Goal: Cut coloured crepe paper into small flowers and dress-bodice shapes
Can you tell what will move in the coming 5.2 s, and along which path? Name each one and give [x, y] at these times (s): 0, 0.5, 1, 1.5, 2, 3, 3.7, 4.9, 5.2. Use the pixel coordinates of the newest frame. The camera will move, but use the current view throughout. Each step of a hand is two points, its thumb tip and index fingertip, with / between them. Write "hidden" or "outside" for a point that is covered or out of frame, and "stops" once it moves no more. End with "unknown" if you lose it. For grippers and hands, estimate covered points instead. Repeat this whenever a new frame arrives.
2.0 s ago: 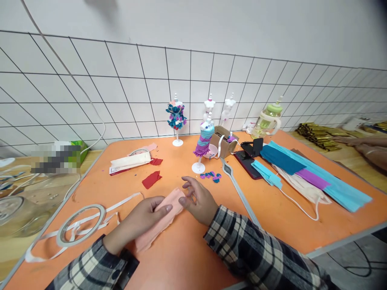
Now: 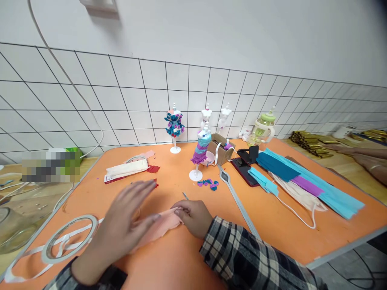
long pink crepe paper strip: [158, 226] [158, 202] [163, 218] [152, 212] [154, 225] [156, 236] [158, 236] [156, 237] [154, 239]
small metal scissors: [186, 197] [190, 197] [192, 200] [192, 198] [191, 207] [181, 232] [182, 236] [181, 228] [181, 232]
left hand: [154, 212]/[151, 189] [151, 205]/[157, 202] [160, 215]/[157, 208] [159, 203]/[154, 205] [165, 216]/[169, 205] [169, 222]/[167, 221] [172, 225]/[166, 223] [171, 222]/[170, 217] [171, 223]/[167, 221]
right hand: [177, 210]/[171, 210] [195, 205]/[192, 202] [201, 209]/[196, 205] [197, 204]/[195, 202] [184, 214]/[188, 209] [177, 254]/[178, 245] [177, 257]/[178, 249] [176, 248]/[178, 241] [177, 256]/[178, 245]

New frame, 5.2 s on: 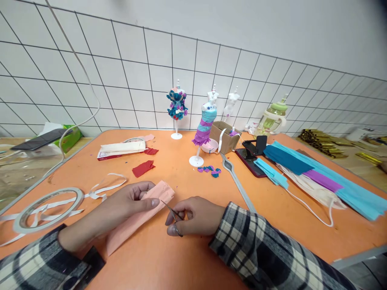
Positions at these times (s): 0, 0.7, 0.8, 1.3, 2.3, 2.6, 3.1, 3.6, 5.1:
long pink crepe paper strip: [140, 217] [141, 222] [141, 222] [146, 210] [147, 213] [149, 216] [148, 217] [147, 218] [144, 220]
left hand: [162, 201]/[158, 202] [163, 206]/[163, 196] [164, 207]/[164, 196] [161, 198]/[158, 199] [164, 204]/[158, 203] [166, 205]/[160, 203] [165, 206]/[162, 199] [166, 208]/[163, 198] [164, 205]/[165, 194]
right hand: [166, 239]/[168, 229] [165, 243]/[170, 235] [164, 243]/[170, 236] [167, 228]/[170, 226] [166, 240]/[170, 234] [165, 240]/[170, 236] [164, 242]/[171, 237] [163, 242]/[172, 238] [163, 236]/[168, 229]

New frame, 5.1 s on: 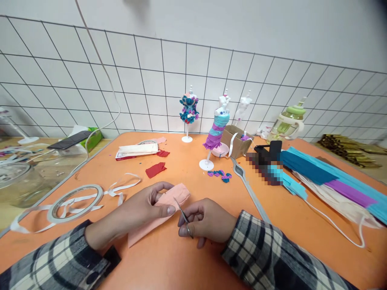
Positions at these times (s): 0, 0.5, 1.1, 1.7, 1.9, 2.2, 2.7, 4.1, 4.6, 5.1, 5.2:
long pink crepe paper strip: [158, 219] [158, 219] [160, 217] [161, 215] [161, 216] [162, 218] [160, 218] [161, 222] [160, 224] [158, 227] [158, 228]
left hand: [176, 206]/[176, 196] [176, 205]/[167, 210] [177, 203]/[168, 211] [176, 198]/[172, 208] [177, 200]/[171, 208] [178, 202]/[176, 209] [177, 201]/[175, 209] [179, 208]/[182, 216] [179, 210]/[179, 221] [179, 214]/[179, 223] [179, 214]/[180, 224]

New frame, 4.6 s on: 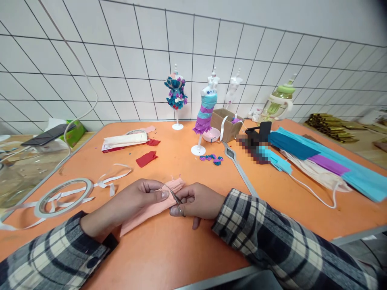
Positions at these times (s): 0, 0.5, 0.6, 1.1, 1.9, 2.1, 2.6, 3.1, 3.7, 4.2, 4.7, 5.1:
long pink crepe paper strip: [152, 209] [156, 210] [157, 210] [156, 212] [144, 213] [143, 213] [135, 216] [135, 216] [116, 216] [128, 181] [125, 187] [136, 187]
small metal scissors: [177, 201] [177, 200] [176, 202] [177, 204] [173, 203] [173, 204] [172, 206] [172, 205] [175, 202] [196, 183] [197, 184] [194, 188]
left hand: [170, 195]/[170, 204] [170, 198]/[171, 206] [170, 198]/[171, 207] [167, 202]/[171, 209] [167, 204]/[166, 212] [167, 203]/[170, 212] [167, 207]/[170, 215] [167, 208]/[167, 217] [163, 205]/[165, 211] [142, 166]/[145, 168] [146, 165]/[146, 170] [150, 167]/[151, 172]
right hand: [168, 219]/[172, 214] [167, 220]/[172, 215] [167, 223]/[173, 216] [167, 227]/[172, 220] [165, 225]/[175, 221] [164, 227]/[174, 221] [166, 230]/[171, 223] [168, 228]/[171, 225] [169, 219]/[169, 214] [197, 193]/[195, 177] [195, 201]/[200, 189] [192, 195]/[197, 194]

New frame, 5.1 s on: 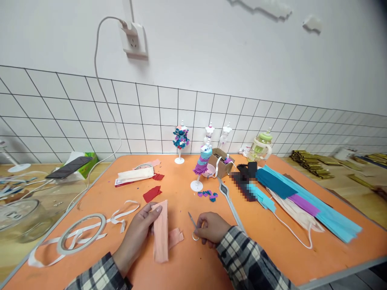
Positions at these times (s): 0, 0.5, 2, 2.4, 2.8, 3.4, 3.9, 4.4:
long pink crepe paper strip: [161, 232] [234, 202] [263, 190] stops
small metal scissors: [195, 226] [188, 227] [188, 227] hidden hidden hidden [188, 220] [182, 222]
small pink crepe paper piece: [175, 238] [175, 235] [166, 208] [168, 212] [169, 216] [167, 219] [163, 207] [162, 203]
left hand: [162, 208]/[161, 211] [175, 233]/[171, 222] [168, 213]/[174, 207] [169, 218]/[176, 212] [172, 226]/[178, 213] [175, 226]/[179, 219] [164, 207]/[165, 213] [162, 208]/[161, 209]
right hand: [192, 232]/[197, 231] [238, 210]/[235, 210] [172, 211]/[177, 210] [174, 219]/[171, 217] [176, 217]/[174, 218] [176, 213]/[176, 217] [188, 224]/[189, 219] [190, 232]/[187, 232]

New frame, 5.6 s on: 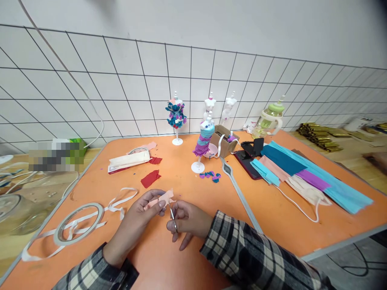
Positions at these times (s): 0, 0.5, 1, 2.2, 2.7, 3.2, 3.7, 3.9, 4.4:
left hand: [167, 200]/[166, 196] [165, 198]/[166, 196] [164, 198]/[163, 205] stops

